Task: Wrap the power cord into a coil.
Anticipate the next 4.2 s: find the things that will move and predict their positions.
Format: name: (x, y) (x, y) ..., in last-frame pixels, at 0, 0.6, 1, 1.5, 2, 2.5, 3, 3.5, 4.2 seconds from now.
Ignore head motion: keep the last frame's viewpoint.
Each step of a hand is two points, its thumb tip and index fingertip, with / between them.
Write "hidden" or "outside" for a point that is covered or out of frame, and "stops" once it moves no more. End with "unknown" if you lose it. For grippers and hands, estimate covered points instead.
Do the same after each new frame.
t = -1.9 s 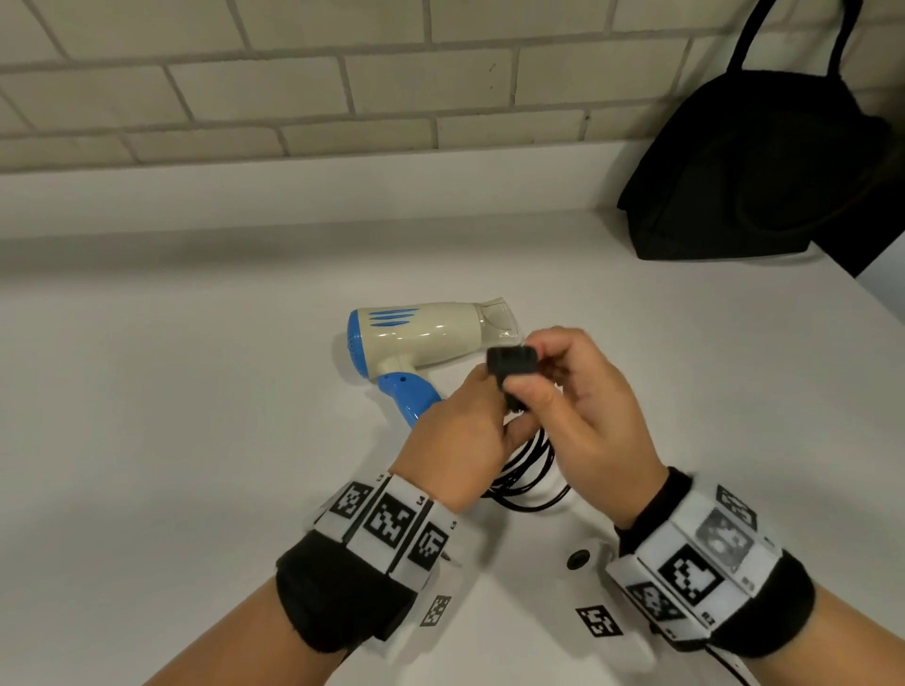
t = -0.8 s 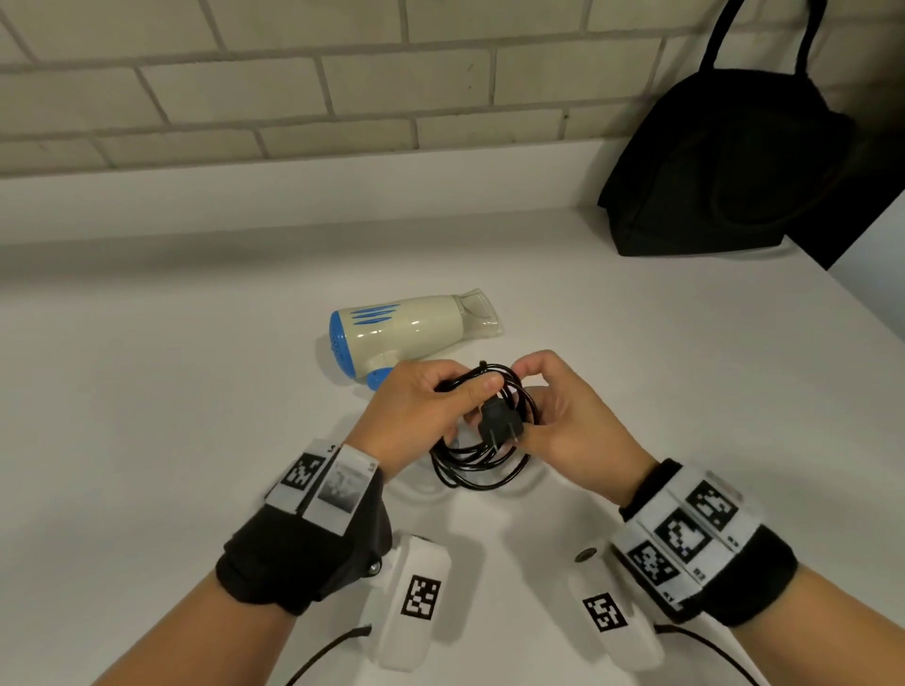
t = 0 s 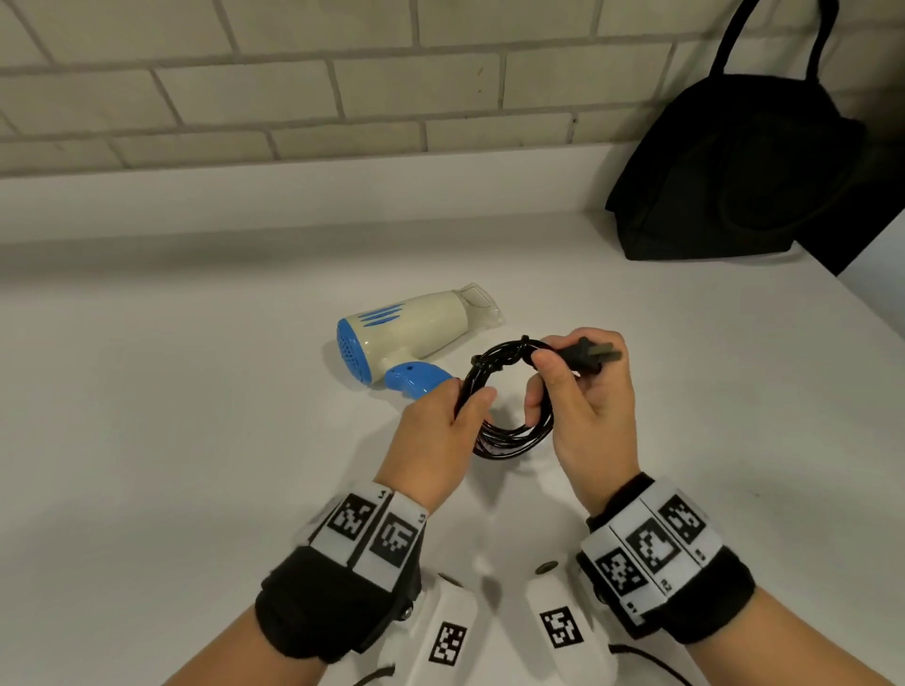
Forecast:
black power cord with plug: (508, 399) (489, 386) (460, 388) (451, 398) (405, 425) (405, 435) (416, 433) (421, 426) (431, 432)
left hand: (484, 378)/(485, 401) (471, 358)/(471, 355) (458, 384)/(472, 375) (404, 368)/(441, 372) (386, 388)/(389, 383) (383, 406)/(381, 388) (414, 413)/(404, 381) (395, 401)/(401, 356) (422, 403)/(418, 396)
right hand: (539, 350)/(559, 343) (558, 331)/(549, 351) (507, 358)/(530, 348) (504, 365)/(499, 372) (427, 398)/(437, 395) (448, 425)/(444, 417) (450, 449)/(446, 397) (437, 416)/(442, 408) (461, 408)/(467, 400)

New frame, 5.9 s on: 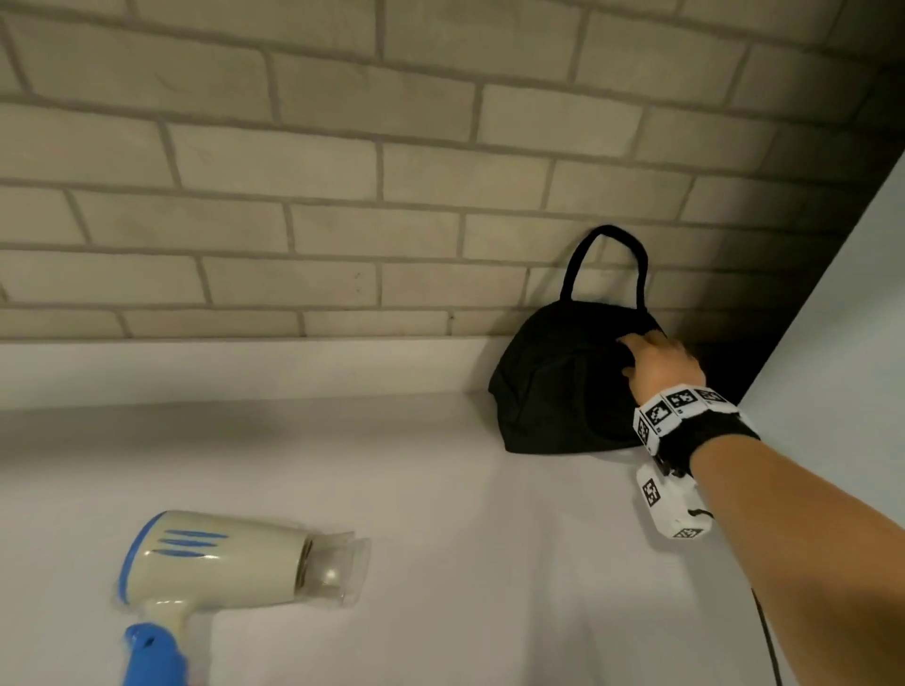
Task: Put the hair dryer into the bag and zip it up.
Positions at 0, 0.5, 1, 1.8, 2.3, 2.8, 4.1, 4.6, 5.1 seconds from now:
black zippered handbag: (583, 378) (565, 538) outside (477, 608) (509, 629) (538, 637) (547, 628) (550, 618) (550, 618)
right hand: (632, 372)/(625, 345) (637, 505)/(607, 481) (752, 577)/(715, 537) (631, 612)/(613, 603) (614, 541)/(641, 573) (587, 514)/(590, 535) (726, 619)/(661, 544) (765, 565)/(689, 476) outside

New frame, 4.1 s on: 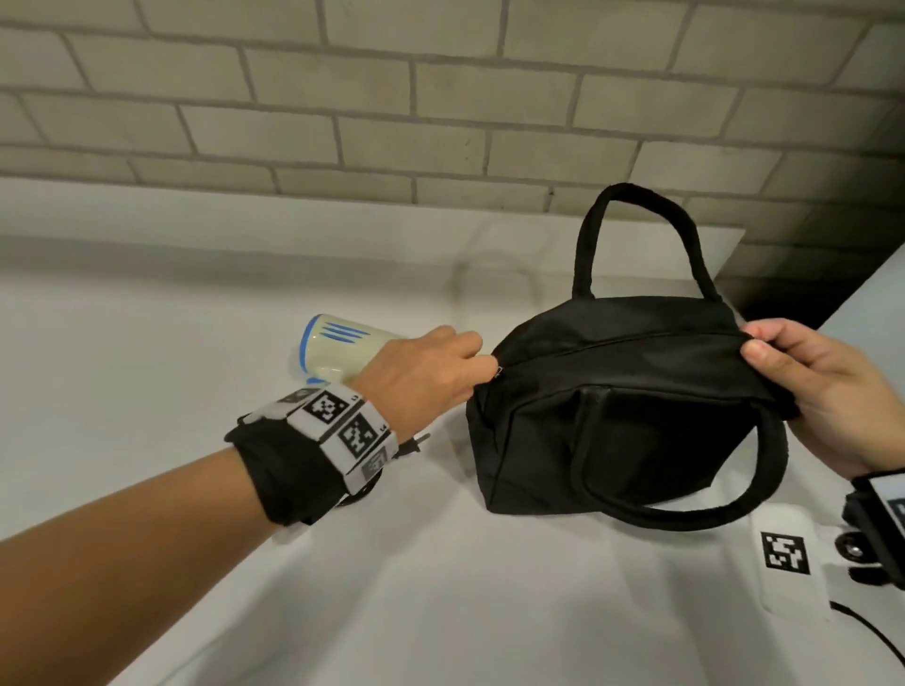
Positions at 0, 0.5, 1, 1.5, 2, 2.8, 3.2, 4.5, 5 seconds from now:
cream and blue hair dryer: (348, 349) (348, 349) (348, 349) (363, 356) (362, 357) (320, 318) (325, 299) (510, 281) (495, 318)
black power cord with plug: (371, 481) (371, 481) (371, 481) (337, 461) (328, 454) (309, 435) (305, 430) (581, 382) hidden
black zippered handbag: (618, 405) (620, 404) (620, 404) (620, 404) (620, 404) (620, 404) (620, 404) (569, 438) (565, 402)
left hand: (458, 397)/(470, 383) (432, 409)/(434, 396) (357, 387)/(332, 407) (355, 392)/(344, 389) (325, 408)/(342, 405) (329, 390)/(334, 373) (327, 393)/(338, 356) (474, 424)/(481, 433) (514, 441)/(510, 363)
right hand: (780, 361)/(733, 339) (827, 319)/(774, 284) (443, 547)/(437, 506) (348, 449)/(353, 428) (346, 424)/(324, 390) (283, 413)/(302, 397) (283, 422)/(305, 392) (580, 393)/(556, 320) unknown

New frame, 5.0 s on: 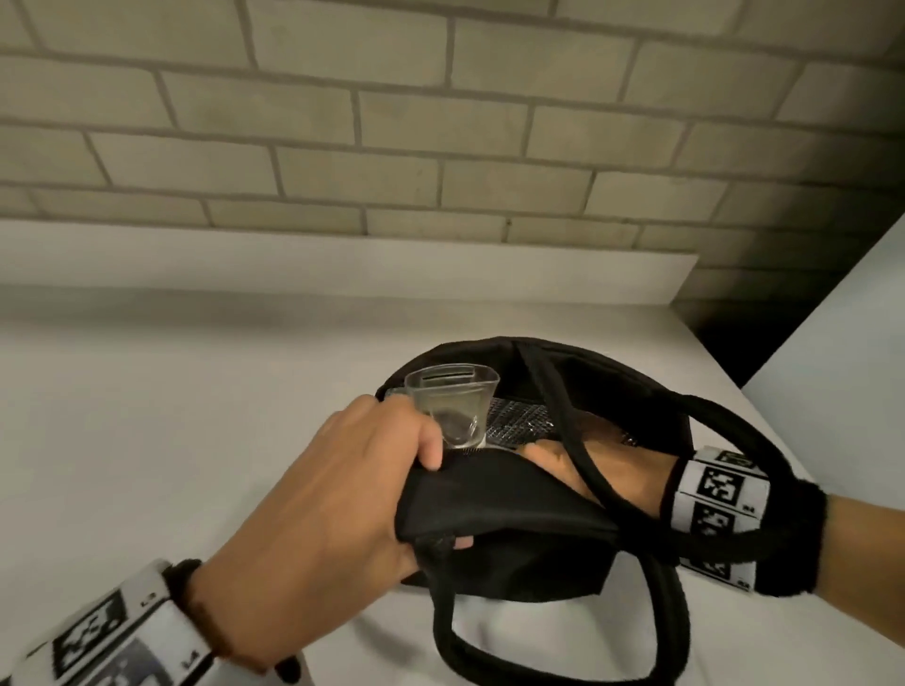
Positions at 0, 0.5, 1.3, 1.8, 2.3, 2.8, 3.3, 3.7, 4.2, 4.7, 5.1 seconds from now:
cream and blue hair dryer: (450, 381) (439, 411) (410, 428) (410, 428) (410, 428) hidden hidden hidden hidden hidden hidden
black zippered handbag: (530, 488) (478, 500) (494, 484) (479, 478) (486, 471) (429, 479) (440, 476) (448, 480) (432, 473) stops
left hand: (470, 562)/(463, 466) (335, 451)/(382, 399) (424, 377)/(454, 314) (403, 377)/(415, 320) (365, 408)/(358, 431) (296, 515)/(319, 503) (337, 499)/(338, 510) (319, 490)/(320, 511) (315, 476)/(318, 492) (308, 443)/(283, 495) (327, 474)/(313, 471)

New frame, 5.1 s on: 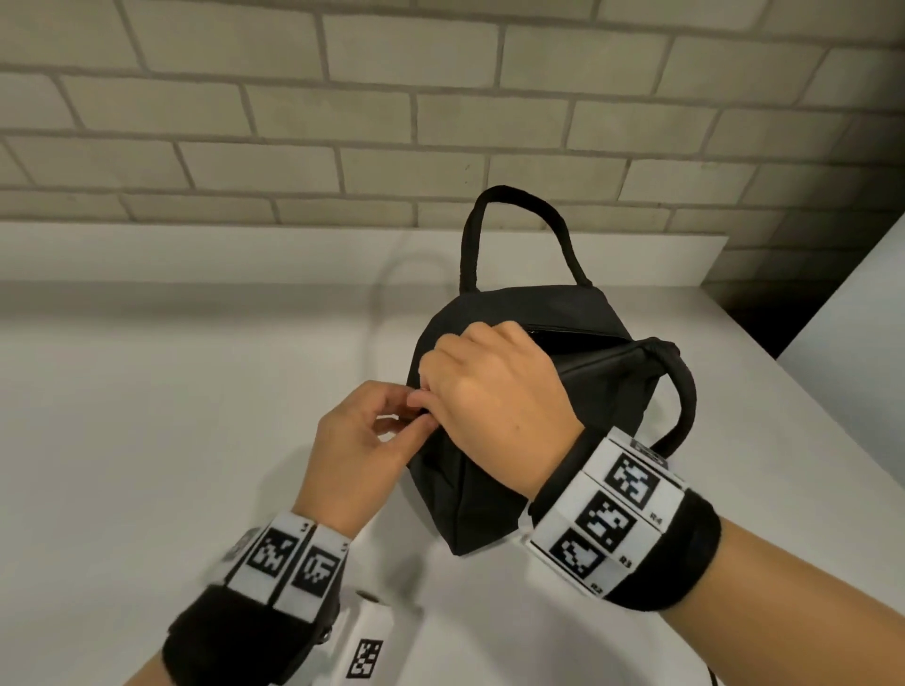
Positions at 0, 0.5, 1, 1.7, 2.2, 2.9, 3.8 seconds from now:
black zippered handbag: (523, 410) (521, 415) (512, 410) (527, 410) (522, 400) (532, 405) (551, 392)
left hand: (438, 413)/(435, 405) (439, 416)/(429, 422) (523, 357)/(518, 319) (522, 314)/(514, 314) (535, 321)/(530, 292) (624, 369)/(613, 345) (452, 347)/(462, 314)
right hand: (424, 409)/(442, 405) (454, 349)/(483, 358) (516, 278)/(544, 303) (557, 261)/(584, 285) (621, 302)/(644, 317) (650, 301)/(665, 319) (634, 359)/(606, 357)

